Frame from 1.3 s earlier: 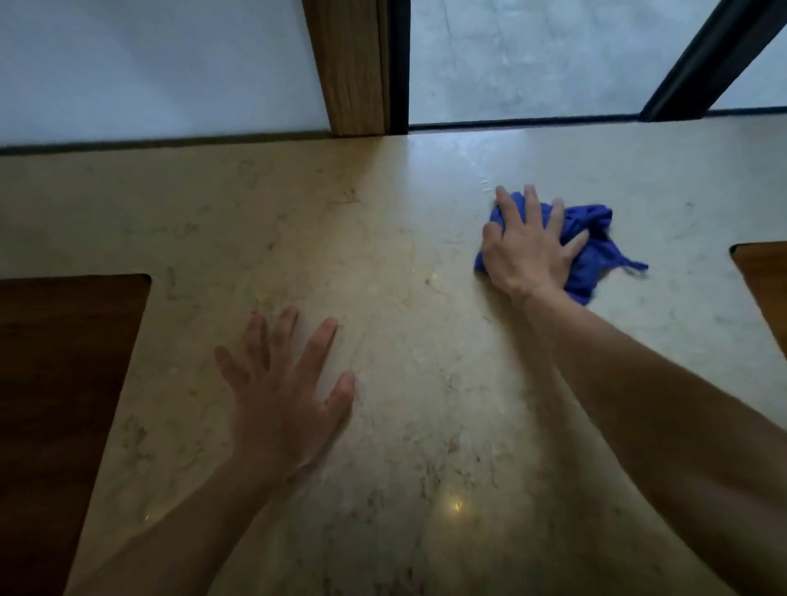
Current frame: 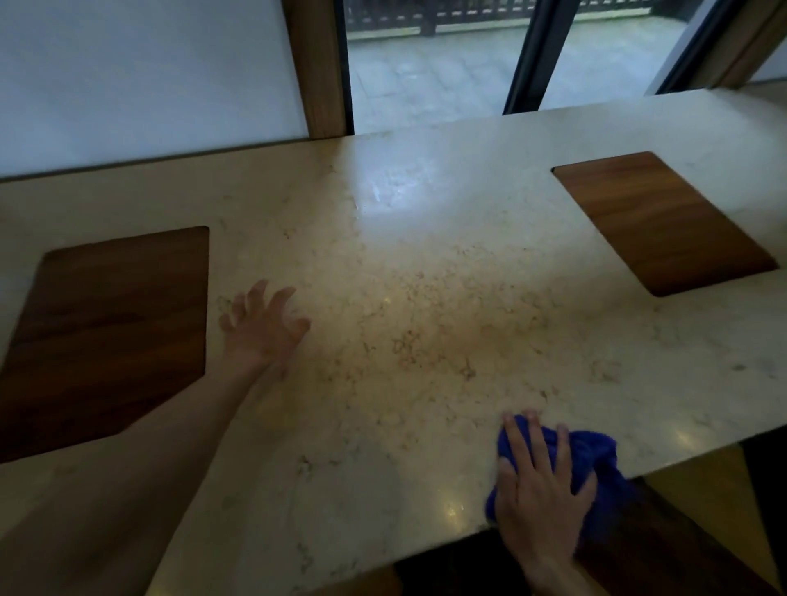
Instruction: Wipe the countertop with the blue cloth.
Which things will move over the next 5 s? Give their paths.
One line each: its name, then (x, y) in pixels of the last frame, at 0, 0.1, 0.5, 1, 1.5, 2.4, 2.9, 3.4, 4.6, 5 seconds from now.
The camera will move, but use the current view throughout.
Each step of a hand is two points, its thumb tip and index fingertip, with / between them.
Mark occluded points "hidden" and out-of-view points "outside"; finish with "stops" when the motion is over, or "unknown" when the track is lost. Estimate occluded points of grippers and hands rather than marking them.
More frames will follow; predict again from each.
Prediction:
blue cloth: (563, 473) (543, 474) (453, 334) (395, 154) (361, 208) (390, 457) (340, 201) (284, 169) (265, 575) (273, 589)
left hand: (304, 315)/(287, 286) (298, 311)/(279, 284) (271, 255)/(260, 235) (275, 258)/(257, 236) (272, 255)/(258, 232) (194, 280)/(182, 264) (176, 267)/(150, 242) (178, 267)/(154, 244) outside/(241, 574) outside
right hand: (506, 456)/(505, 415) (500, 443)/(506, 404) (408, 309)/(426, 282) (360, 148)/(362, 133) (331, 221)/(320, 204) (311, 439)/(351, 408) (297, 192)/(317, 175) (261, 186)/(250, 173) outside (287, 583)/(278, 533)

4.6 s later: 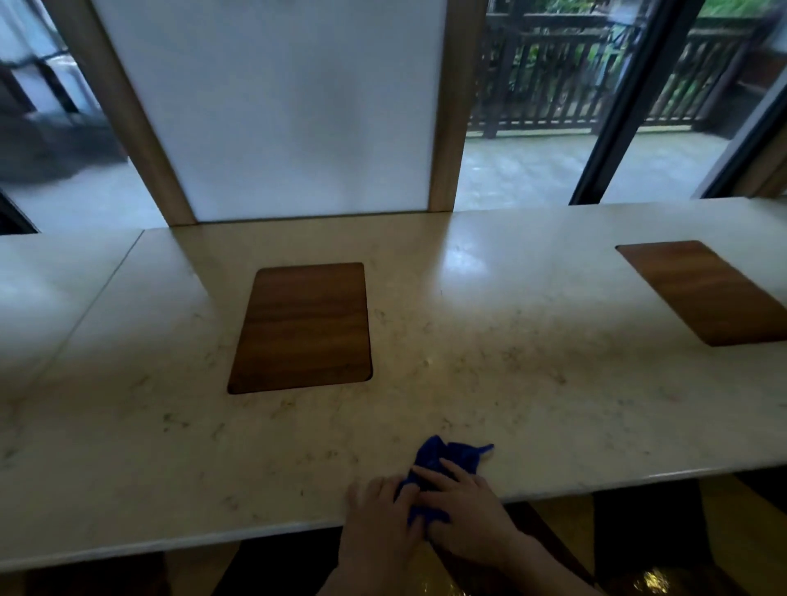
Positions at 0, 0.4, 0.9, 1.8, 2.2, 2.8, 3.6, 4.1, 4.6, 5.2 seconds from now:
blue cloth: (437, 477) (437, 493) (646, 442) outside outside outside outside outside outside outside
left hand: (423, 505)/(413, 480) (420, 571)/(420, 526) (603, 436)/(634, 413) outside outside outside outside outside outside outside
right hand: (431, 511)/(405, 493) (448, 488)/(437, 458) (664, 459)/(672, 445) outside outside outside outside outside outside outside

